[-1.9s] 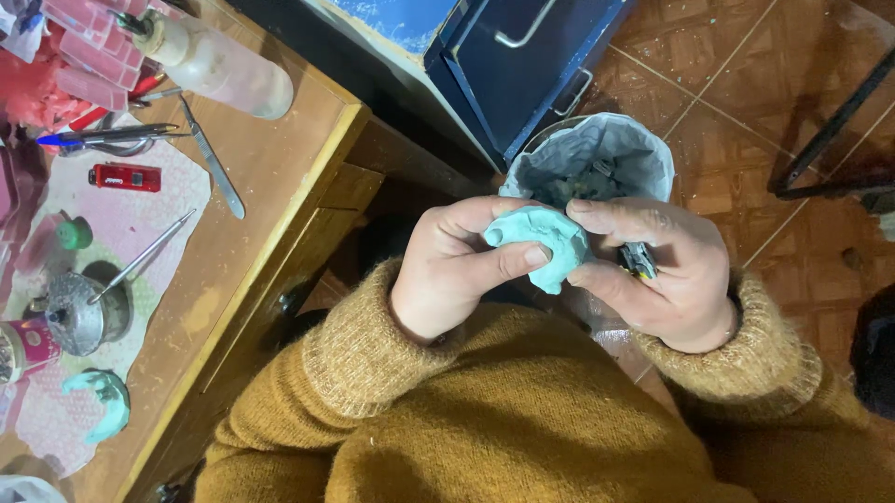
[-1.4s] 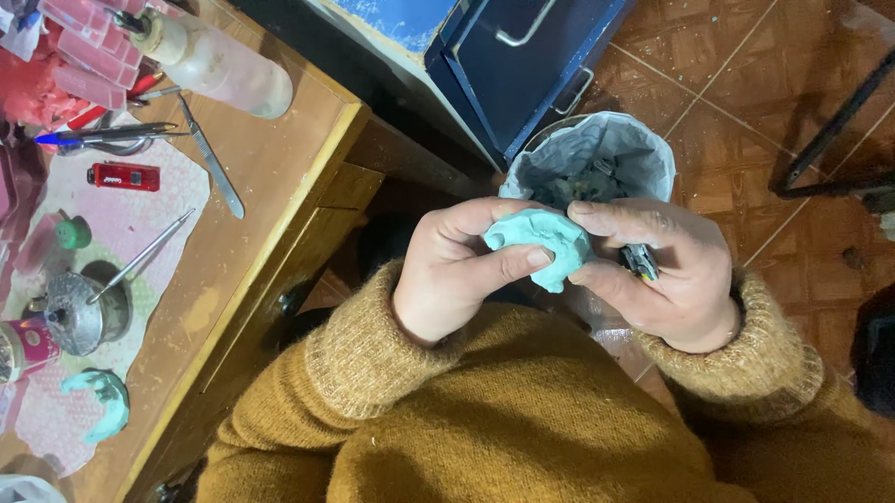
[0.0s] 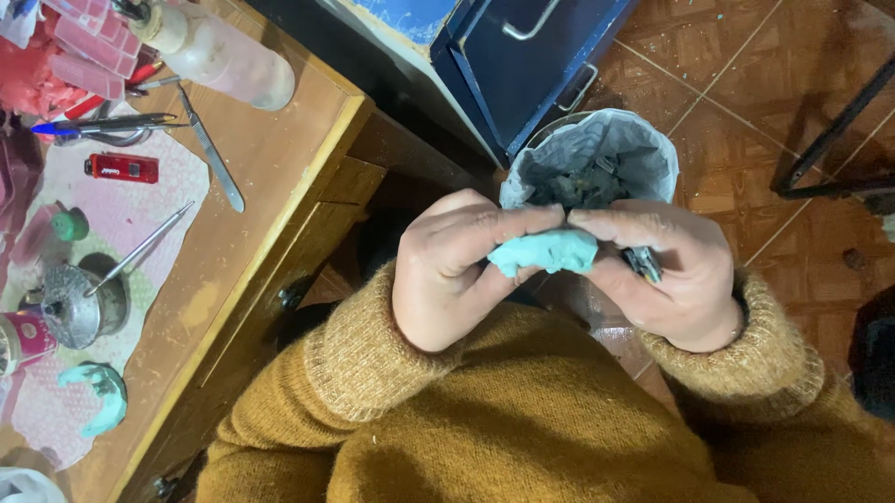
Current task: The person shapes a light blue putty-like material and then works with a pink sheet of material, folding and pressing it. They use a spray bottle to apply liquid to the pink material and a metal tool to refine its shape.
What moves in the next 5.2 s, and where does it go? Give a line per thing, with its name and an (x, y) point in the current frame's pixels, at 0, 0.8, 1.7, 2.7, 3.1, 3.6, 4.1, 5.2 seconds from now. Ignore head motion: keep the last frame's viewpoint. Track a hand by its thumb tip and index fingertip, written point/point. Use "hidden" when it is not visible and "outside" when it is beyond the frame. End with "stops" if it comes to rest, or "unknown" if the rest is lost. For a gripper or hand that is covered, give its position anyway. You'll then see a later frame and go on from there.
light blue full-palate dental cast: (545, 253) (570, 231) (261, 284) (207, 295) stops
yellow utility knife: (643, 263) (667, 232) (610, 268) (395, 345) (259, 375) hidden hidden hidden
wooden desk drawer: (277, 284) (277, 284) (277, 284) (255, 376) (142, 432) (173, 325) hidden hidden
left hand: (548, 262)/(555, 214) (549, 279)/(564, 175) (232, 345)/(147, 324) (240, 439)/(216, 431) (242, 429)/(222, 417) (241, 425)/(222, 416) (125, 467)/(93, 466) outside
right hand: (582, 267)/(588, 221) (621, 238)/(599, 203) (617, 281)/(607, 236) (414, 349)/(364, 332) (332, 398)/(233, 354) (287, 264)/(223, 206) (28, 225)/(4, 202) unknown

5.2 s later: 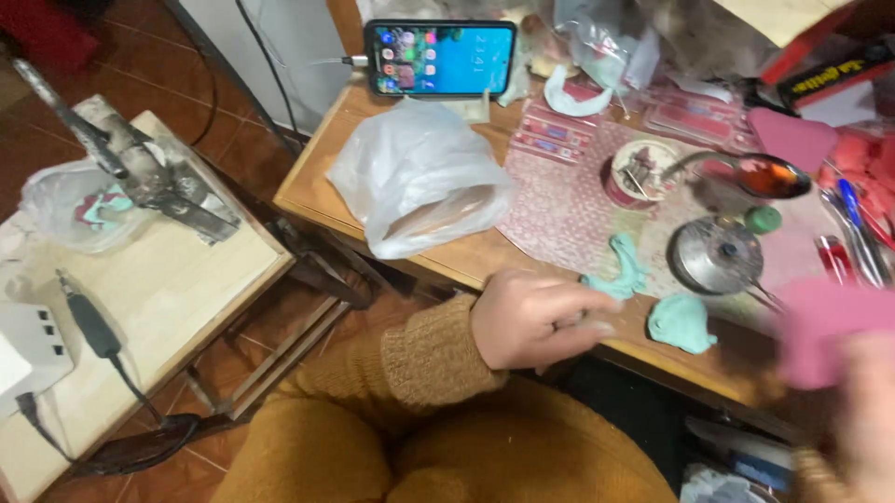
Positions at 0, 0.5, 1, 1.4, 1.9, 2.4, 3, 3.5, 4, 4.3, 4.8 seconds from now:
pink wax sheet: hidden (713, 315) (741, 264) (724, 280) (808, 263) (738, 269) (722, 244) (722, 247) (728, 250) (723, 249) (730, 250)
flat metal scalpel: outside outside outside outside outside outside outside outside (879, 293) (850, 263) (888, 298)
red lighter: (835, 260) (835, 260) (835, 260) (835, 260) (835, 260) (835, 260) (835, 260) (835, 260) (835, 260) (862, 239) (866, 244)
left hand: (605, 331)/(609, 310) (671, 325)/(643, 336) (691, 227)/(752, 108) (675, 217)/(739, 105) (685, 214)/(742, 109) (742, 207)/(711, 208) (717, 234)/(693, 245) (716, 234)/(689, 246) (723, 238)/(694, 249) stops

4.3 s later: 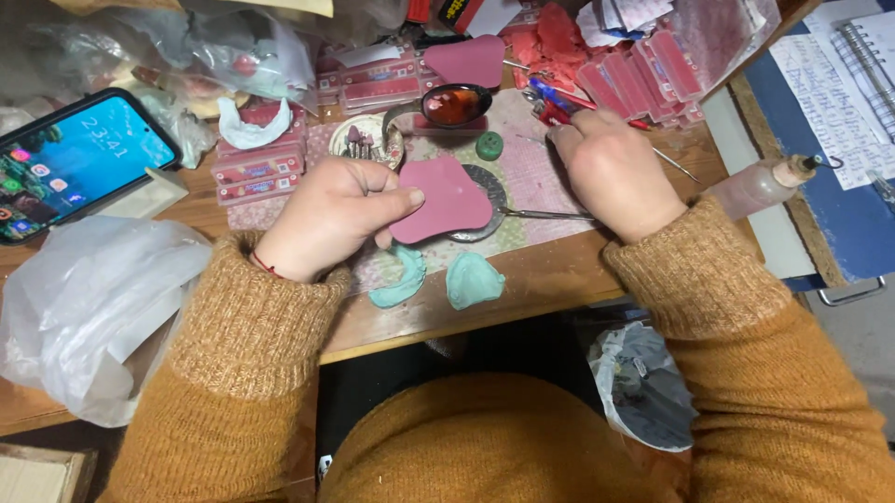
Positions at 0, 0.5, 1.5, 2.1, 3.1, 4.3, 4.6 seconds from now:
pink wax sheet: (441, 198) (448, 195) (454, 192) (496, 165) (414, 138) (375, 138) (371, 138)
flat metal scalpel: (551, 142) (600, 157) stops
left hand: (418, 199)/(415, 215) (423, 196)/(415, 216) (424, 186)/(420, 203) (416, 188)/(410, 223) (379, 150)/(384, 178) unknown
right hand: (572, 160)/(568, 150) (633, 218)/(588, 194) (752, 336)/(779, 345) (525, 174)/(540, 159) (480, 219)/(513, 171) (540, 194)/(542, 179) (582, 170)/(586, 149)

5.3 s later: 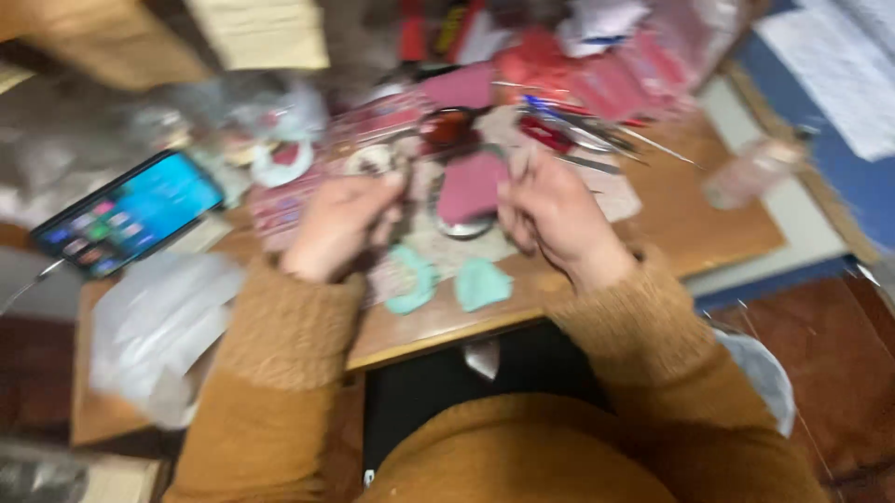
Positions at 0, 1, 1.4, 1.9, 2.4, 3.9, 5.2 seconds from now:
pink wax sheet: (471, 187) (487, 207) (471, 212) (484, 227) (507, 204) (483, 231) (489, 207)
left hand: (397, 187)/(396, 223) (453, 216)/(447, 240) (440, 214)/(435, 237) (438, 221)/(431, 214) (429, 194)/(400, 195) (450, 208)/(444, 239) (436, 202)/(403, 198)
right hand: (507, 185)/(520, 182) (513, 210)/(536, 205) (547, 177)/(562, 183) (536, 194)/(521, 194) (536, 194)/(552, 177) (512, 214)/(531, 200) (534, 196)/(549, 187)

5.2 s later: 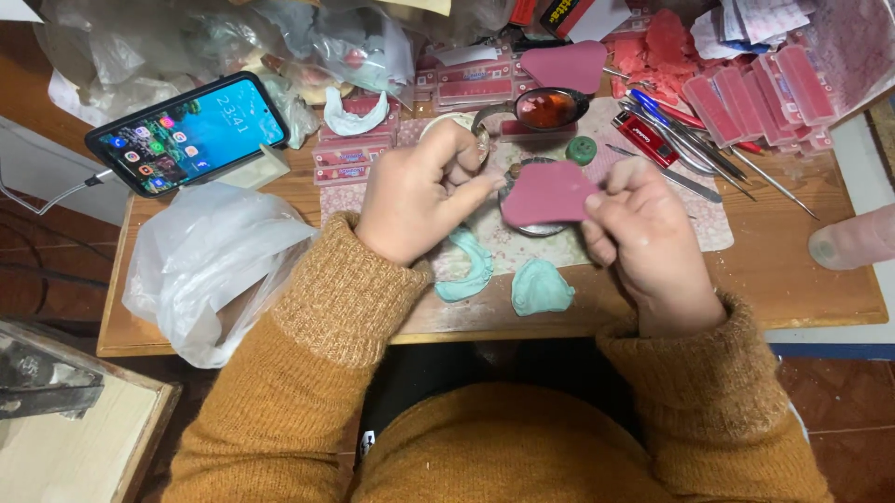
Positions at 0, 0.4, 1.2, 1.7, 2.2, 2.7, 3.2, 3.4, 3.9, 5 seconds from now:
pink wax sheet: (548, 194) (582, 171) (518, 194) (536, 185) (576, 185) (555, 206) (528, 227) (500, 196) (530, 219) (530, 211)
left hand: (500, 179)/(465, 167) (495, 172)/(451, 168) (488, 189)/(482, 208) (499, 198)/(491, 197) (492, 187)/(476, 183) (479, 170)/(460, 160) (495, 195)/(485, 223) (470, 168)/(471, 194) (491, 187)/(486, 203) (479, 166)/(454, 167)
right hand: (601, 192)/(622, 186) (609, 186)/(635, 187) (606, 182)/(623, 189) (611, 183)/(597, 194) (604, 189)/(623, 182) (603, 193)/(625, 187) (570, 214)/(587, 199) (590, 197)/(605, 187) (600, 190)/(604, 194) (585, 209)/(604, 206)

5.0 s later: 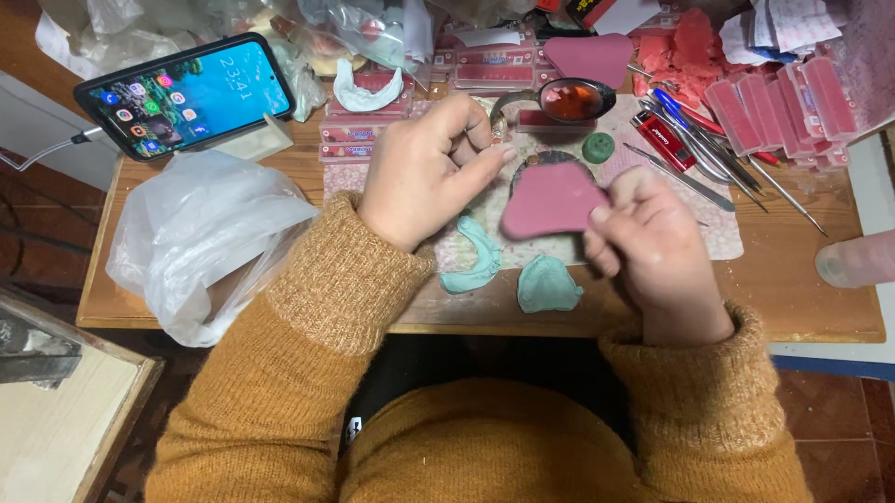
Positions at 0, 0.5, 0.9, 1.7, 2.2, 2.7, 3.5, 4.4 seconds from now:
pink wax sheet: (552, 200) (541, 191) (527, 173) (598, 182) (566, 205) (547, 208) (566, 194) (562, 192)
left hand: (508, 148)/(480, 148) (512, 185)/(500, 209) (498, 172)/(491, 195) (522, 179)/(521, 154) (514, 160)/(497, 149) (510, 179)/(506, 197) (523, 198)/(511, 186) (512, 164)/(503, 156)
right hand: (609, 202)/(631, 200) (604, 200)/(622, 202) (638, 180)/(640, 190) (629, 183)/(651, 172) (620, 193)/(640, 186) (603, 201)/(621, 194) (657, 178)/(625, 185) (621, 191)/(641, 188)

